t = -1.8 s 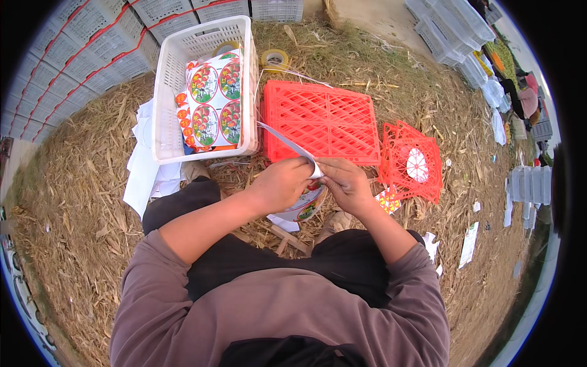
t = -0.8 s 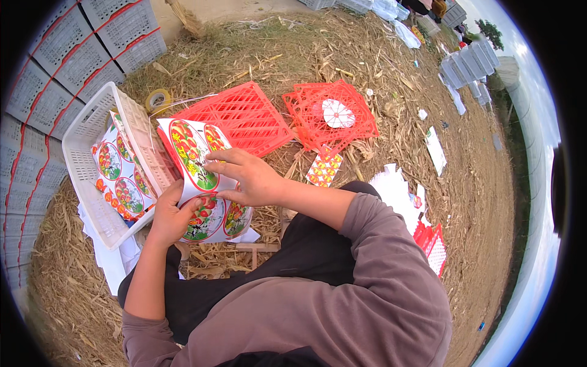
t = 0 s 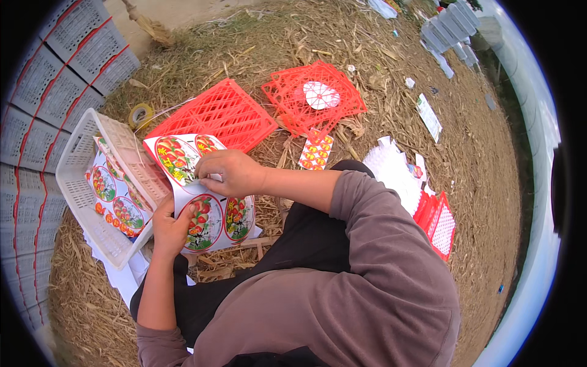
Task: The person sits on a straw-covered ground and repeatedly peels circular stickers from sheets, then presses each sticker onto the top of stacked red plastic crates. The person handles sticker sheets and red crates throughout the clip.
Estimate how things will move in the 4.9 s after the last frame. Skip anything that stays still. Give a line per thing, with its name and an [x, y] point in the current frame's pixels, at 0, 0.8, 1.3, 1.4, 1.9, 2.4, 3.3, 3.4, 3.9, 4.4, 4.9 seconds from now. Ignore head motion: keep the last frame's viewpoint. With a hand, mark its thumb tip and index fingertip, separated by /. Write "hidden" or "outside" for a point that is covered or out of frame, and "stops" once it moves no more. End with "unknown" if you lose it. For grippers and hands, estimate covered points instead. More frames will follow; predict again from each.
bunch of sticker sheets: [204, 193] [206, 185] [222, 230] [227, 231] [218, 234] [227, 228] [223, 217] [223, 212] [219, 198] [217, 197] [211, 220]
oval fruit sticker: [177, 161] [215, 107] [259, 89] [252, 91] [211, 133] [214, 148] [194, 110] [201, 94] [304, 69] [295, 67] [318, 97]
red plastic crate lid: [217, 124] [217, 124] [217, 124] [217, 124] [217, 124] [216, 149] [201, 118] [203, 102] [303, 71] [295, 68] [315, 97]
left hand: [192, 206]/[193, 196] [173, 202]/[171, 196] [203, 248]/[211, 239] [203, 250]/[213, 241] [199, 257]/[210, 248] [203, 249]/[212, 243] [199, 235]/[208, 226] [197, 232]/[206, 223] [195, 224]/[202, 211] [196, 221]/[199, 208] [205, 222]/[210, 209]
right hand: [206, 184]/[204, 180] [237, 84]/[236, 84] [253, 85]/[260, 90] [228, 102]/[235, 103] [196, 148]/[196, 134] [235, 175]/[214, 157] [222, 136]/[211, 117] [230, 120]/[222, 103] [324, 81]/[318, 81] [323, 77]/[321, 87] [235, 202]/[216, 183]

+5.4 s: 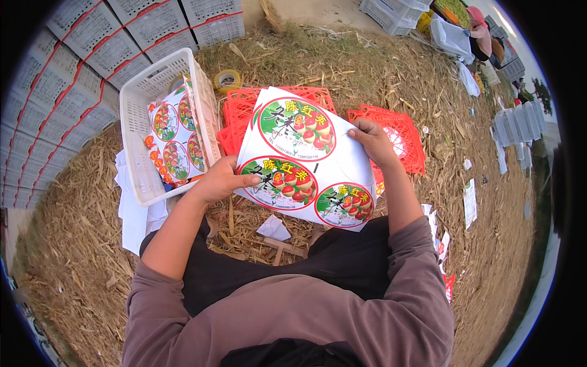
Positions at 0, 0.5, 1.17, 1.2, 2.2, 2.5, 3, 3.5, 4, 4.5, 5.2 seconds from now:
bunch of sticker sheets: [307, 161] [266, 161] [277, 182] [277, 182] [285, 221] [277, 218] [285, 218] [286, 210] [285, 196] [265, 210] [279, 174]
oval fruit sticker: [296, 128] [265, 155] [266, 151] [268, 151] [285, 121] [286, 126] [292, 133] [292, 110] [393, 109] [387, 134] [387, 134]
red plastic crate lid: [275, 106] [275, 106] [275, 106] [275, 106] [275, 106] [268, 107] [287, 125] [298, 112] [393, 108] [386, 138] [386, 138]
left hand: [258, 177]/[260, 157] [274, 194]/[280, 177] [271, 191]/[277, 176] [272, 192]/[277, 177] [255, 237]/[271, 233] [254, 238]/[265, 235] [254, 232]/[270, 229] [255, 220]/[267, 216] [257, 209]/[267, 199] [257, 210]/[267, 200] [273, 184]/[273, 176]
right hand: [345, 132]/[344, 132] [286, 183]/[280, 169] [286, 172]/[280, 169] [287, 170]/[282, 167] [278, 132]/[280, 123] [277, 133]/[286, 112] [305, 172]/[296, 151] [313, 137]/[309, 125] [400, 126]/[413, 127] [294, 200]/[287, 186] [293, 182]/[286, 155]

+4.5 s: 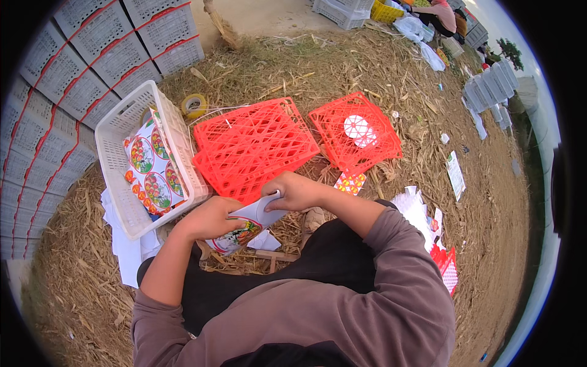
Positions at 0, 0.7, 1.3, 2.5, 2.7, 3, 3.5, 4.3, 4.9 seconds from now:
bunch of sticker sheets: [246, 223] [252, 186] [254, 198] [255, 228] [257, 231] [260, 234] [258, 231] [259, 215] [233, 233]
oval fruit sticker: hidden [242, 154] [238, 169] [262, 139] [263, 140] [262, 140] [268, 146] [354, 80] [358, 126]
red plastic crate lid: [255, 145] [255, 145] [255, 145] [255, 145] [255, 145] [257, 141] [263, 148] [356, 78] [357, 128]
left hand: [238, 224]/[246, 213] [248, 196]/[247, 188] [251, 202]/[250, 191] [230, 250]/[239, 246] [230, 253]/[239, 249] [233, 252]/[240, 250] [231, 248]/[244, 243] [235, 228]/[243, 220] [240, 219]/[242, 203]
right hand: [272, 209]/[262, 196] [267, 191]/[255, 167] [261, 181]/[258, 180] [272, 138]/[275, 133] [271, 145]/[275, 130] [242, 166]/[241, 142] [289, 179]/[273, 162] [375, 109]/[376, 102] [267, 202]/[265, 191]

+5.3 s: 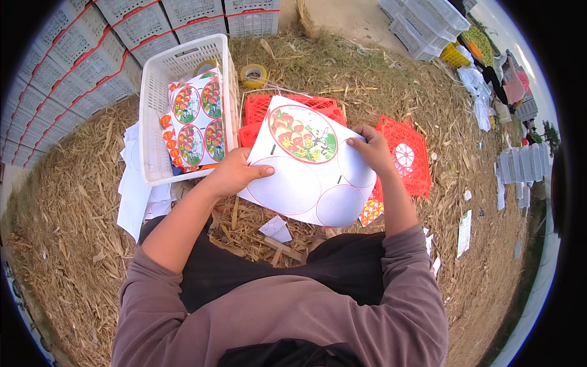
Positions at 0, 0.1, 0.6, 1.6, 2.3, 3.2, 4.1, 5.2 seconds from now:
bunch of sticker sheets: [307, 163] [306, 158] [283, 182] [282, 225] [277, 230] [289, 226] [288, 213] [286, 221]
oval fruit sticker: [303, 134] [304, 133] [322, 128] [346, 123] [302, 156] [323, 114] [432, 129] [419, 168]
red plastic crate lid: [298, 115] [298, 115] [298, 115] [298, 115] [301, 146] [322, 119] [429, 127] [411, 164]
stack of red crate lids: [298, 119] [298, 119] [298, 119] [298, 119] [298, 119] [298, 119] [298, 119] [299, 163]
left hand: [273, 172]/[272, 156] [279, 174]/[278, 163] [283, 181]/[290, 169] [258, 242]/[267, 241] [251, 241]/[262, 240] [258, 229]/[269, 229] [259, 217]/[270, 217] [255, 227]/[266, 226]
right hand: [345, 142]/[350, 129] [335, 148]/[341, 124] [297, 175]/[289, 163] [352, 129]/[353, 127] [302, 173]/[306, 150] [352, 134]/[345, 119] [423, 151]/[426, 152] [343, 179]/[351, 168]

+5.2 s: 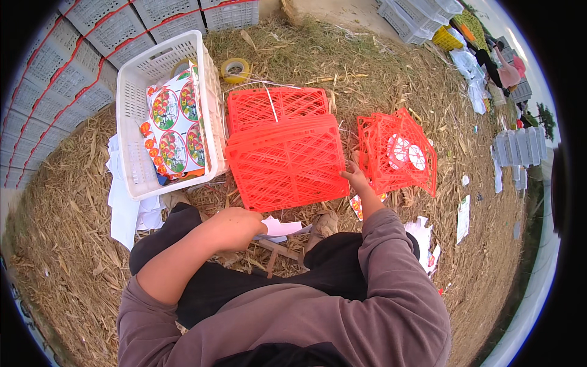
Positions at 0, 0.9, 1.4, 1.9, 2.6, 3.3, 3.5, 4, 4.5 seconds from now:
bunch of sticker sheets: [278, 228] [274, 224] [280, 222] [265, 202] [269, 202] [306, 195] [295, 189] [298, 192] [285, 179]
white sticker backing sheet: hidden hidden hidden [265, 201] [259, 191] [87, 180] [90, 212] [104, 201] [116, 188]
red plastic crate lid: [288, 162] [299, 137] [286, 106] [279, 107] stops
stack of red crate lids: [288, 164] [299, 138] [286, 110] [280, 108] stops
left hand: [245, 237]/[257, 235] [248, 239]/[259, 237] [249, 233]/[262, 230] [251, 207]/[259, 194] [216, 130]/[217, 129] [103, 225]/[96, 227] [112, 228]/[110, 230] [104, 211]/[104, 209] [113, 205]/[115, 208]
right hand: [337, 173]/[345, 160] [355, 132]/[350, 124] [331, 109]/[346, 102] [311, 192]/[281, 174] [323, 215]/[310, 188] [338, 179]/[330, 164] [338, 180]/[328, 165] [337, 181]/[328, 168] [331, 182]/[323, 168]

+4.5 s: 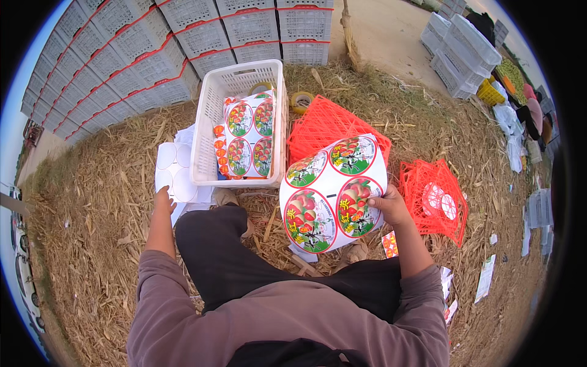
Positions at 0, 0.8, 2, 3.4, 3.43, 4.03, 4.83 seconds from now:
bunch of sticker sheets: [332, 193] [343, 180] [330, 210] [315, 239] [317, 237] [325, 241] [329, 224]
oval fruit sticker: hidden [334, 166] [391, 166] [342, 139] [342, 140] [348, 138] [447, 128]
red plastic crate lid: [338, 128] [338, 128] [338, 128] [341, 136] [341, 136] [349, 139] [453, 130]
left hand: [168, 185]/[167, 189] [328, 208]/[334, 197] [298, 220]/[303, 214] [289, 248]/[296, 249] [289, 249]/[297, 250] [297, 245]/[304, 246] [307, 231]/[314, 227]
right hand: [368, 202]/[363, 190] [340, 206]/[343, 187] [416, 160]/[410, 160] [339, 176]/[343, 153] [343, 183]/[345, 160] [354, 180]/[353, 159] [431, 165]/[438, 158]

